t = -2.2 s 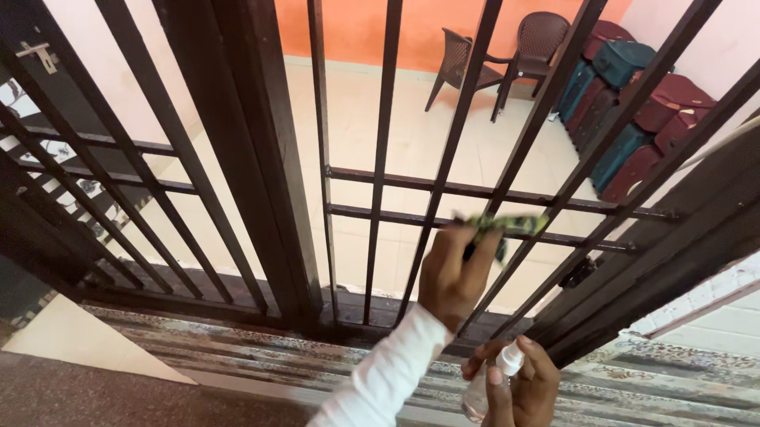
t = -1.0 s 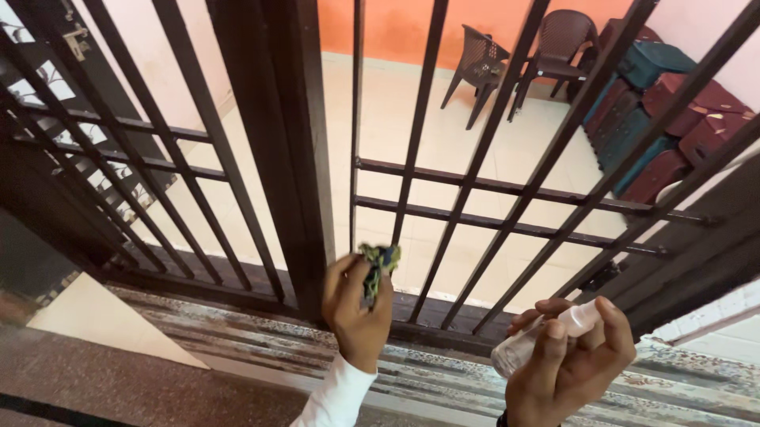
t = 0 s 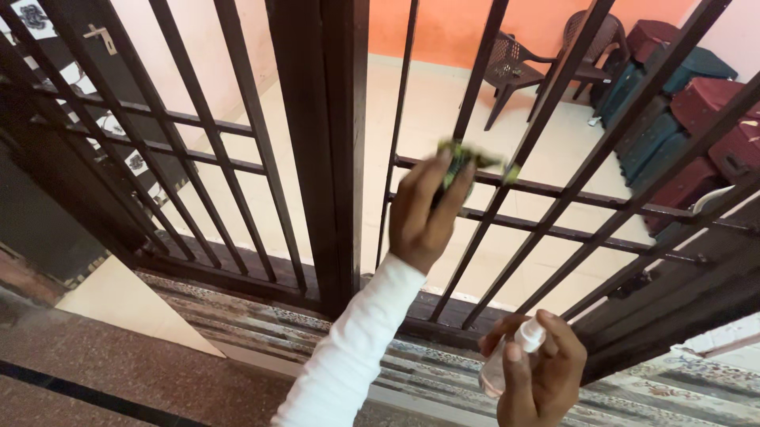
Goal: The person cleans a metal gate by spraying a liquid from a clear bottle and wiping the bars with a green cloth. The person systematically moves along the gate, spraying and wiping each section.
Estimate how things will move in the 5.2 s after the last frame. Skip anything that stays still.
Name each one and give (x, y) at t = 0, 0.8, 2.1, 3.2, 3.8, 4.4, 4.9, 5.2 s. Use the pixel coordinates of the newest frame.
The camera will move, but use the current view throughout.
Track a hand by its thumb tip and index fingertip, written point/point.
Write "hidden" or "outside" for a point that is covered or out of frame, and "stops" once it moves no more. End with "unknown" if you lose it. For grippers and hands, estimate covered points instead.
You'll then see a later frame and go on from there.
green patterned cloth: (469, 164) (480, 215) (443, 185) (388, 185) (392, 218) (399, 201) (394, 261) (397, 218)
clear spray bottle with white nozzle: (508, 361) (510, 376) (504, 377) (481, 380) (481, 338) (462, 244) (462, 246) (455, 250)
left hand: (461, 183)/(469, 167) (476, 238)/(487, 206) (442, 206)/(451, 199) (389, 205)/(398, 196) (397, 251)/(387, 220) (424, 250)/(399, 204) (418, 292)/(391, 252) (409, 252)/(395, 210)
right hand: (515, 343)/(545, 315) (511, 358)/(534, 327) (506, 361)/(528, 328) (479, 364)/(493, 330) (479, 320)/(496, 288) (437, 239)/(465, 201) (434, 237)/(469, 203) (431, 245)/(460, 209)

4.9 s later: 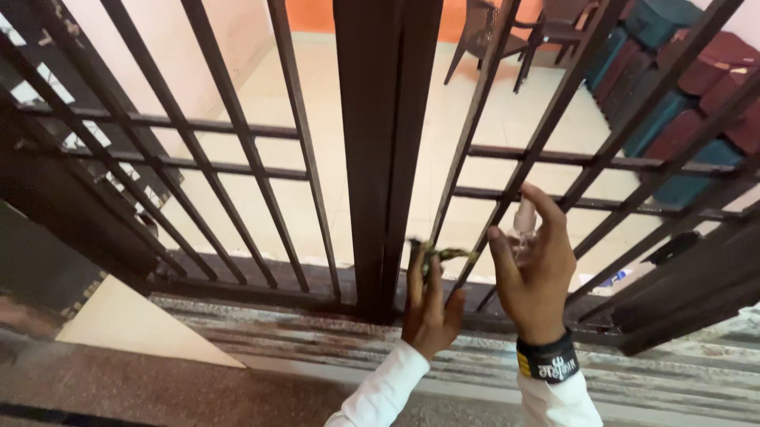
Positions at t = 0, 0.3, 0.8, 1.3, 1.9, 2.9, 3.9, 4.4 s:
green patterned cloth: (437, 255) (440, 210) (392, 166) (417, 189) (351, 130) (372, 225) (367, 226) (384, 321)
clear spray bottle with white nozzle: (524, 235) (517, 240) (519, 242) (516, 236) (518, 249) (471, 311) (444, 285) (451, 283)
left hand: (466, 285)/(434, 246) (457, 245)/(436, 201) (435, 213)/(401, 173) (427, 234)/(405, 179) (433, 179)/(378, 132) (418, 257)/(383, 226) (400, 265)/(365, 233) (410, 357)/(383, 325)
right hand: (488, 227)/(528, 188) (486, 236)/(520, 195) (483, 239)/(522, 197) (480, 236)/(523, 192) (483, 246)/(528, 201) (449, 305)/(471, 269) (429, 274)/(453, 240) (431, 260)/(466, 240)

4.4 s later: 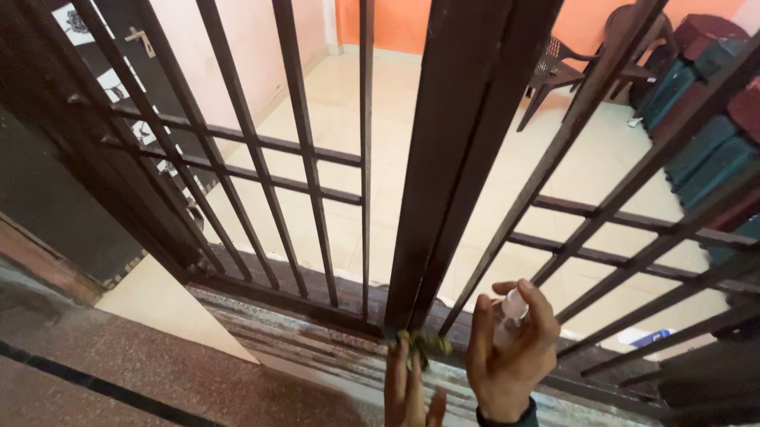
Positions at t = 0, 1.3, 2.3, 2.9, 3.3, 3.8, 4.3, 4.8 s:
green patterned cloth: (416, 345) (477, 276) (486, 217) (455, 139) (475, 165) (447, 216) (448, 278) (520, 161)
clear spray bottle with white nozzle: (506, 324) (486, 358) (483, 382) (480, 388) (484, 389) (483, 388) (475, 397) (473, 404)
left hand: (439, 387)/(414, 349) (470, 338)/(470, 294) (495, 291)/(489, 221) (485, 224)/(460, 163) (501, 245)/(475, 178) (471, 270)/(450, 229) (451, 329)/(451, 287) (509, 263)/(498, 202)
right hand: (485, 296)/(529, 281) (474, 342)/(525, 318) (472, 367)/(516, 344) (466, 370)/(504, 346) (465, 378)/(502, 352) (465, 376)/(501, 351) (456, 384)/(493, 357) (451, 393)/(487, 366)

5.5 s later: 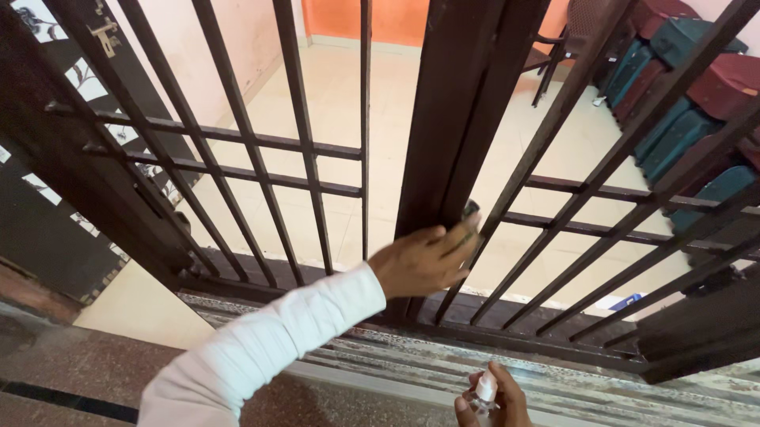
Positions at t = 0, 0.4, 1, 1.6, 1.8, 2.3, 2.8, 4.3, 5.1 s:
green patterned cloth: (470, 211) (426, 308) (414, 316) (415, 301) (458, 250) (406, 274) (413, 227) (423, 300) (433, 282)
clear spray bottle with white nozzle: (481, 403) (477, 403) (415, 365) (401, 360) (379, 343) (342, 314) (324, 331) (355, 334) (352, 338)
left hand: (469, 273)/(449, 252) (430, 349)/(433, 333) (365, 326)/(413, 299) (399, 364)/(395, 326) (380, 349)/(386, 320) (329, 294)/(355, 275) (303, 287)/(348, 293) (370, 320)/(371, 307) (367, 323)/(368, 311)
right hand: (464, 394)/(494, 367) (457, 396)/(486, 366) (400, 354)/(422, 320) (437, 332)/(427, 309) (460, 261)/(478, 253) (415, 293)/(410, 274) (418, 244)/(409, 228) (401, 320)/(433, 292) (395, 307)/(438, 275)

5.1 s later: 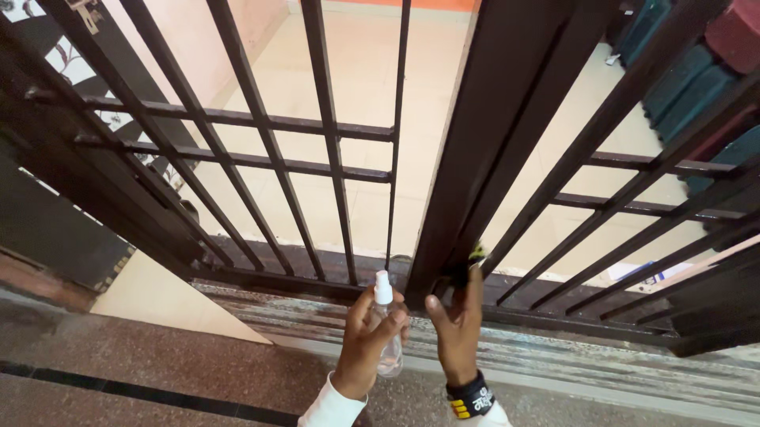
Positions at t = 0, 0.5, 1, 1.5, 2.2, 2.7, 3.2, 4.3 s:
green patterned cloth: (465, 266) (418, 284) (406, 278) (425, 257) (472, 354) (450, 345) (438, 338) (397, 353)
clear spray bottle with white nozzle: (386, 327) (386, 327) (370, 330) (369, 333) (369, 322) (344, 319) (369, 339) (370, 329)
left hand: (401, 312)/(400, 298) (402, 316)/(399, 299) (384, 317)/(382, 305) (382, 318)/(378, 297) (386, 315)/(366, 287) (357, 316)/(337, 287) (380, 334)/(365, 305) (390, 325)/(365, 294)
right hand: (428, 293)/(470, 258) (407, 321)/(421, 294) (401, 309)/(414, 283) (406, 284)/(428, 261) (441, 389)/(474, 361) (426, 385)/(454, 351) (417, 377)/(445, 340) (390, 377)/(397, 338)

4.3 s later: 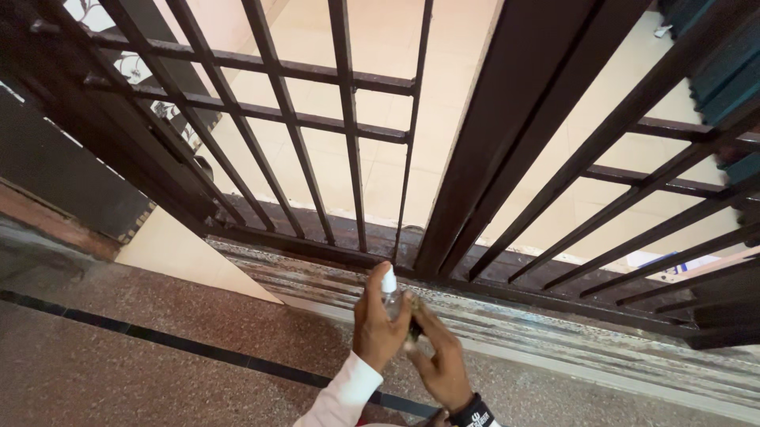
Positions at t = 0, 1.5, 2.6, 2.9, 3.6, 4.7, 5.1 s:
green patterned cloth: (414, 323) (444, 256) (461, 263) (475, 260) (473, 234) (457, 232) (484, 211)
clear spray bottle with white nozzle: (389, 297) (386, 298) (388, 297) (384, 294) (384, 294) (389, 277) (398, 282)
left hand: (409, 295)/(386, 262) (401, 298)/(384, 266) (407, 296)/(386, 260) (405, 294)/(385, 258) (406, 290)/(384, 255) (411, 279)/(388, 241) (421, 280)/(398, 242)
right hand: (406, 345)/(415, 308) (440, 268)/(435, 258) (462, 276)/(460, 270) (474, 269)/(475, 262) (468, 240)/(469, 237) (458, 251)/(452, 235) (474, 230)/(470, 219)

